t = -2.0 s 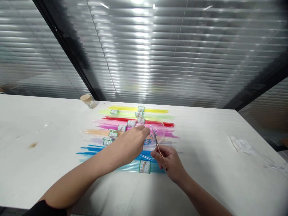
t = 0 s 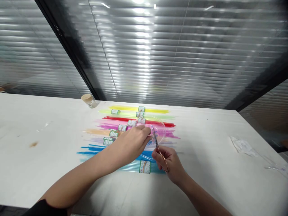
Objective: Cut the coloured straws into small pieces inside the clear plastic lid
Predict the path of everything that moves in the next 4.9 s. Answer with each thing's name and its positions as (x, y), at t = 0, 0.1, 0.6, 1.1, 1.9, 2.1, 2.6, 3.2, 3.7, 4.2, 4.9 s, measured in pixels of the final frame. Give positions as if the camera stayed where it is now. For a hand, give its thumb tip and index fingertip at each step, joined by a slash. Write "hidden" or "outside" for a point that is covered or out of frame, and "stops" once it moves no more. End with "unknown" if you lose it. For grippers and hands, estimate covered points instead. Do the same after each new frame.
left hand: (149, 135)/(146, 141) (148, 135)/(145, 141) (146, 134)/(142, 141) (145, 135)/(144, 142) (148, 134)/(145, 140) (148, 135)/(146, 141) (149, 136)/(146, 141) (146, 135)/(143, 142) (148, 135)/(144, 142) (149, 137)/(146, 143) (142, 133)/(138, 141)

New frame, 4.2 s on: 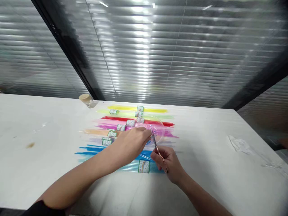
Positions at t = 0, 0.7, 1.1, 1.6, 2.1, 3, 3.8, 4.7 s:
rose-gold scissors: (157, 149) (160, 147) (158, 148) (164, 143) (160, 148) (158, 147) stops
translucent pink straw: (152, 132) (147, 130) (150, 132) (146, 131) (150, 131) stops
left hand: (148, 137)/(145, 143) (141, 133)/(137, 141) (143, 137)/(138, 144) (137, 135)/(136, 143) (145, 135)/(140, 142) (147, 137)/(142, 143) stops
right hand: (149, 153)/(159, 163) (152, 149)/(159, 160) (151, 153)/(159, 164) (159, 143)/(161, 157) (154, 154)/(160, 162) (151, 152)/(159, 162) (149, 155)/(157, 162) (149, 152)/(158, 161)

